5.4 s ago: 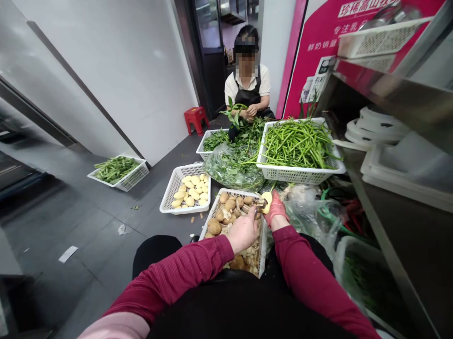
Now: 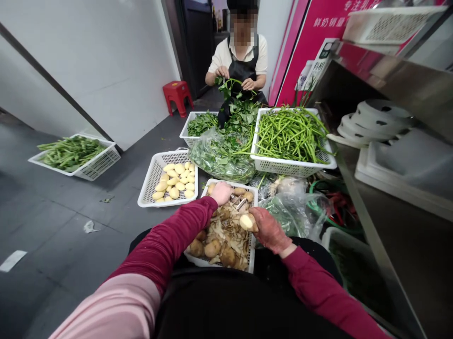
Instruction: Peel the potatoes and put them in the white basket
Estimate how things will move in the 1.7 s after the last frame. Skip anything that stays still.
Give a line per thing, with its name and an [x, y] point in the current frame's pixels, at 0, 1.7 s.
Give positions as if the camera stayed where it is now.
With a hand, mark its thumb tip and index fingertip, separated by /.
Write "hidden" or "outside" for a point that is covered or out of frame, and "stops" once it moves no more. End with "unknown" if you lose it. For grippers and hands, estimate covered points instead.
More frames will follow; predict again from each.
oval potato: [248, 222] [259, 212]

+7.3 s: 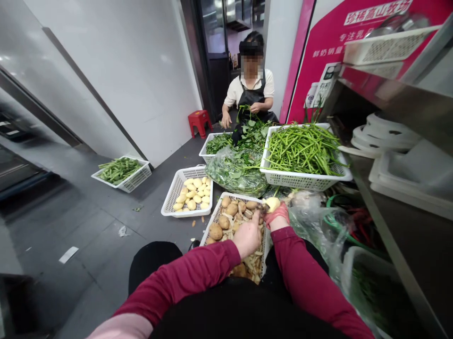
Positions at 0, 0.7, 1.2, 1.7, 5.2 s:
metal vegetable peeler: [259, 213] [251, 207] [253, 217] [260, 224] [255, 208]
oval potato: [272, 204] [259, 213] [269, 204] stops
left hand: [257, 227]/[258, 211] [248, 215]/[253, 202] [249, 227]/[254, 211] [255, 233]/[262, 219] [253, 220]/[256, 205]
right hand: [280, 201]/[274, 199] [264, 196]/[257, 201] [275, 192]/[267, 195] [278, 191]/[268, 193] [281, 193]/[272, 195]

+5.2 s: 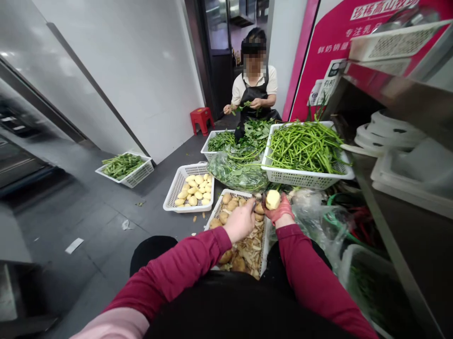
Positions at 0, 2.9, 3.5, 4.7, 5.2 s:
metal vegetable peeler: [255, 204] [203, 201] [211, 202] stops
left hand: [253, 216]/[257, 202] [203, 204]/[204, 203] [213, 202]/[212, 203] stops

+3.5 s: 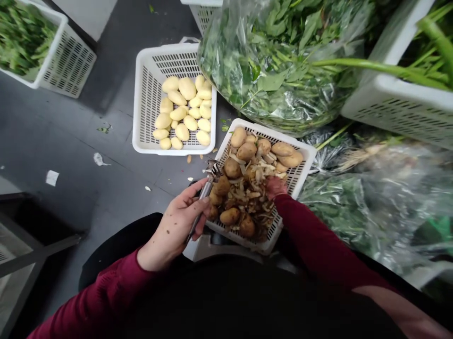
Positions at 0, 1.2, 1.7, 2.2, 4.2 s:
metal vegetable peeler: [207, 185] [199, 186] [203, 188] [214, 208] [271, 218]
large oblong potato: hidden hidden hidden [266, 218] outside
left hand: [214, 197]/[209, 178] [203, 204]/[202, 183] [207, 205]/[206, 183] [215, 225]/[219, 200] [270, 212]/[267, 210]

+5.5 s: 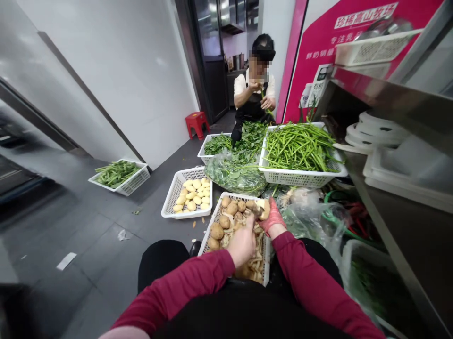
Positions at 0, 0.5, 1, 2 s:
metal vegetable peeler: [256, 214] [258, 233] [256, 237] [256, 230]
large oblong potato: [262, 208] [264, 207] [266, 205] [272, 200]

